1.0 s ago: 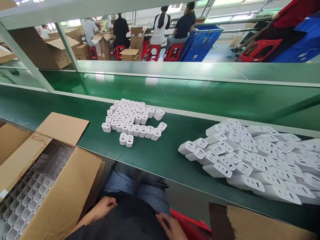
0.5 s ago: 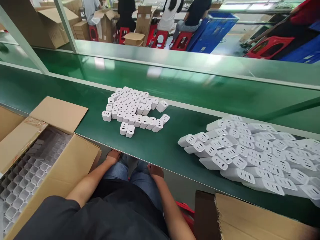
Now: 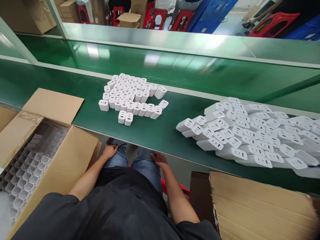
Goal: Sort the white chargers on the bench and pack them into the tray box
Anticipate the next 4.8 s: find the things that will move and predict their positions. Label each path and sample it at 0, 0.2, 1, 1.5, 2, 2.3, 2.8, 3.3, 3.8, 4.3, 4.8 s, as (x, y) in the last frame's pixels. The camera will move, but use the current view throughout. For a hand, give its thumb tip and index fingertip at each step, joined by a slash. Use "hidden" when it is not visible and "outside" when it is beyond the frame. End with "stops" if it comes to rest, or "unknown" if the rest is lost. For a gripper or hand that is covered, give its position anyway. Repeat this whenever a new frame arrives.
white dual-port charger: (122, 117) (122, 117) (122, 117) (122, 117) (120, 115) (123, 119) (128, 120) (137, 120) (141, 122) (141, 127) (134, 122)
white dual-port charger: (129, 119) (129, 119) (129, 119) (129, 119) (126, 118) (129, 121) (135, 122) (137, 128) (135, 127) (134, 124) (122, 122)
white dual-port charger: (150, 110) (150, 110) (150, 110) (150, 110) (150, 110) (148, 122) (147, 124) (148, 124) (147, 123) (144, 124) (141, 125)
white dual-port charger: (157, 112) (157, 112) (157, 112) (157, 112) (157, 112) (156, 124) (155, 126) (156, 125) (156, 125) (150, 129) (151, 127)
left hand: (117, 149)/(115, 147) (116, 149)/(113, 147) (122, 150)/(123, 149) (131, 125)/(129, 110) (127, 121)/(128, 112) (131, 125)/(132, 115) (139, 128)/(132, 110) (137, 134)/(144, 112) (129, 130)/(148, 118) (138, 131)/(142, 115) (129, 127)/(131, 109)
right hand: (149, 154)/(152, 155) (155, 158)/(157, 163) (154, 163)/(152, 159) (150, 116)/(146, 112) (149, 119)/(147, 108) (150, 131)/(150, 119) (149, 131)/(149, 120) (150, 130)/(149, 120) (149, 130)/(148, 121) (150, 133)/(143, 121) (151, 133)/(149, 120)

